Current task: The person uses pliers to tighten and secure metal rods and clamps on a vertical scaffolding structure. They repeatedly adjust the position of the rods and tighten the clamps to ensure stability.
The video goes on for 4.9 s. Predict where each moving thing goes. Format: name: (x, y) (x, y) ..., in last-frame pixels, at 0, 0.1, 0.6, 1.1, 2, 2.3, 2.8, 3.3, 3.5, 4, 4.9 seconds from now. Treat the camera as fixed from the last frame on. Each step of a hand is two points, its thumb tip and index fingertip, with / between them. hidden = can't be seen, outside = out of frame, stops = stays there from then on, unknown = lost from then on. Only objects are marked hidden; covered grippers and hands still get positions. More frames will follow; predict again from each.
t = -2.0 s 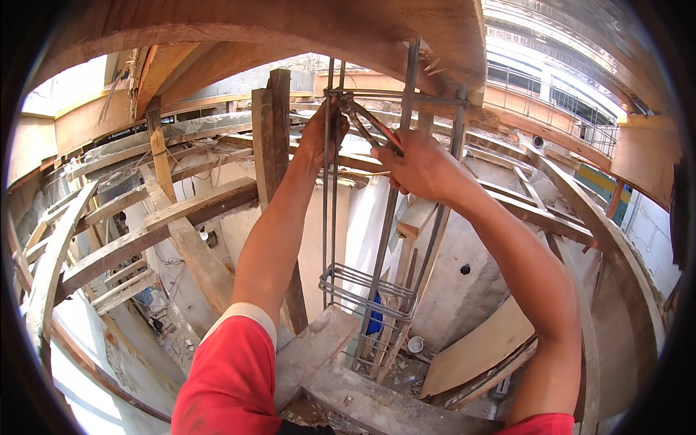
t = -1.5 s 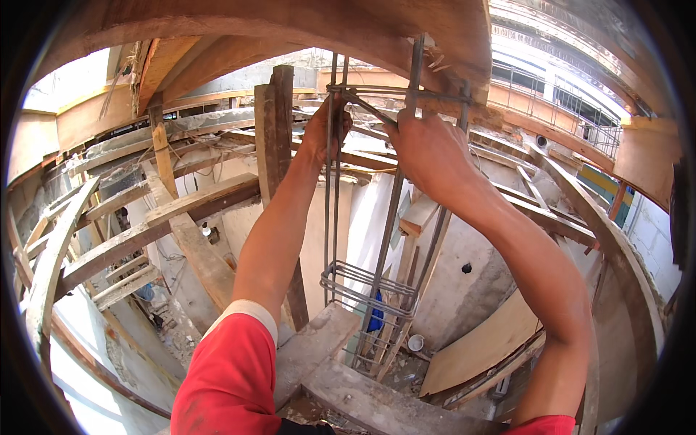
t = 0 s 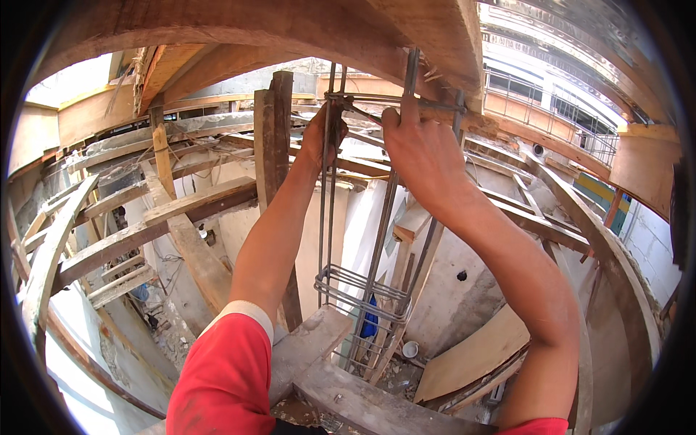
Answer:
metal pliers with red and green handles: (370, 117) (368, 114) (357, 111) (357, 115) (373, 141) (381, 147) (379, 137) (379, 130) (370, 145) (391, 145) (391, 144)
left hand: (328, 104)/(339, 105) (328, 103)/(339, 105) (331, 103)/(344, 101) (331, 105)/(344, 104) (363, 150)/(376, 116) (388, 140)/(394, 130) (380, 141)/(382, 121) (385, 142)/(387, 129) (374, 143)/(379, 125) (385, 145)/(387, 131) (388, 136)/(391, 124)
right hand: (401, 142)/(401, 126) (404, 134)/(403, 123) (397, 133)/(385, 114) (394, 135)/(390, 114) (379, 131)/(391, 130) (386, 144)/(404, 138) (373, 145)/(391, 147) (394, 156)/(395, 139) (379, 156)/(393, 149) (386, 151)/(400, 145) (403, 144)/(406, 147)

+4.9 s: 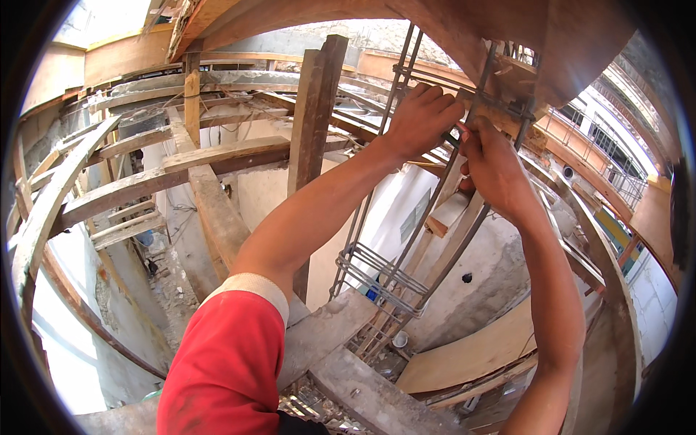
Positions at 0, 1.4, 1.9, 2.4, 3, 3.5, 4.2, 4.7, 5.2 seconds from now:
left hand: (448, 125)/(456, 114) (465, 129)/(466, 111) (465, 119)/(470, 110) (451, 118)/(452, 108) (454, 115)/(455, 104) (452, 124)/(455, 108) (453, 127)/(460, 116) (448, 127)/(452, 109) (453, 123)/(456, 114)
right hand: (469, 138)/(468, 141) (475, 125)/(464, 123) (464, 146)/(474, 124) (459, 131)/(468, 139) (479, 151)/(475, 127) (470, 150)/(469, 130) (455, 133)/(452, 154) (444, 141)/(467, 136) (454, 137)/(476, 130)

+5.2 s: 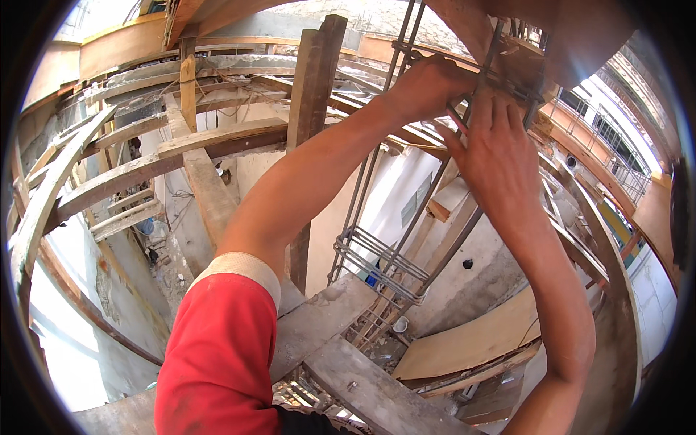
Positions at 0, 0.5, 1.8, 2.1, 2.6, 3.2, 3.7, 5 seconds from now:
metal pliers with red and green handles: (457, 117) (457, 117) (456, 120) (462, 120) (448, 95) (425, 107) (443, 125) (458, 107)
left hand: (459, 103)/(462, 94) (461, 102)/(461, 93) (459, 108)/(465, 89) (443, 113)/(456, 104) (450, 101)/(451, 78) (404, 101)/(422, 71) (381, 73)/(389, 57) (434, 63)/(449, 70)
right hand: (461, 117)/(484, 111) (471, 106)/(466, 127) (478, 104)/(461, 130) (452, 125)/(474, 125) (453, 106)/(456, 121) (433, 118)/(419, 118) (453, 158)/(440, 145) (474, 112)/(459, 115)

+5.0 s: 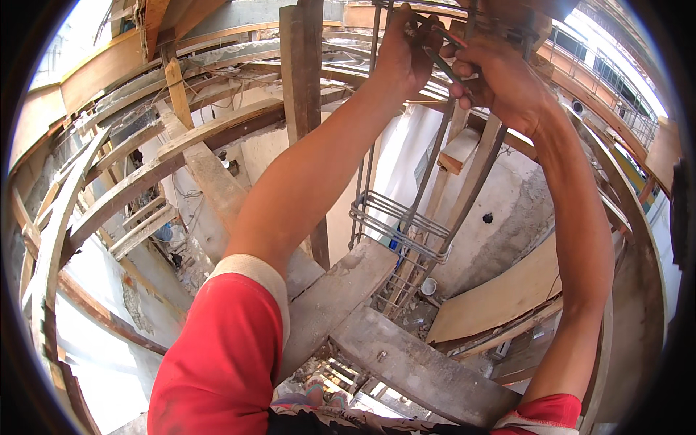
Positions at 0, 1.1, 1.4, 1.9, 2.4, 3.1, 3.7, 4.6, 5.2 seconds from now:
right hand: (458, 51)/(443, 57) (439, 78)/(465, 82) (442, 69)/(438, 88) (448, 60)/(449, 59) (452, 76)/(468, 50) (451, 87)/(456, 75) (444, 76)/(455, 55) unknown

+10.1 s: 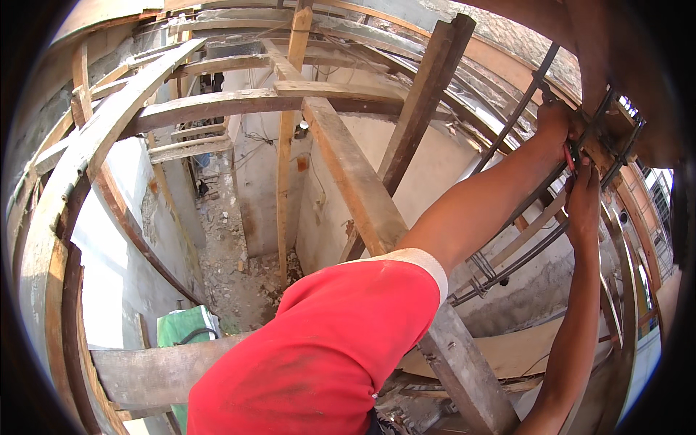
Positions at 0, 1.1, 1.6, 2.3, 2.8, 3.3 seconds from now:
metal pliers with red and green handles: (570, 154) (551, 133) (552, 135) (560, 125) (555, 117) (563, 147)
left hand: (565, 101)/(565, 114) (539, 85)/(544, 99) (541, 84)/(550, 101) (545, 84)/(552, 100) (539, 80)/(557, 98) (544, 90)/(550, 103)
right hand: (580, 155)/(571, 169) (555, 151)/(546, 152) (561, 139)/(549, 137) (564, 144)/(573, 137) (557, 133)/(557, 149) (563, 144)/(565, 159)

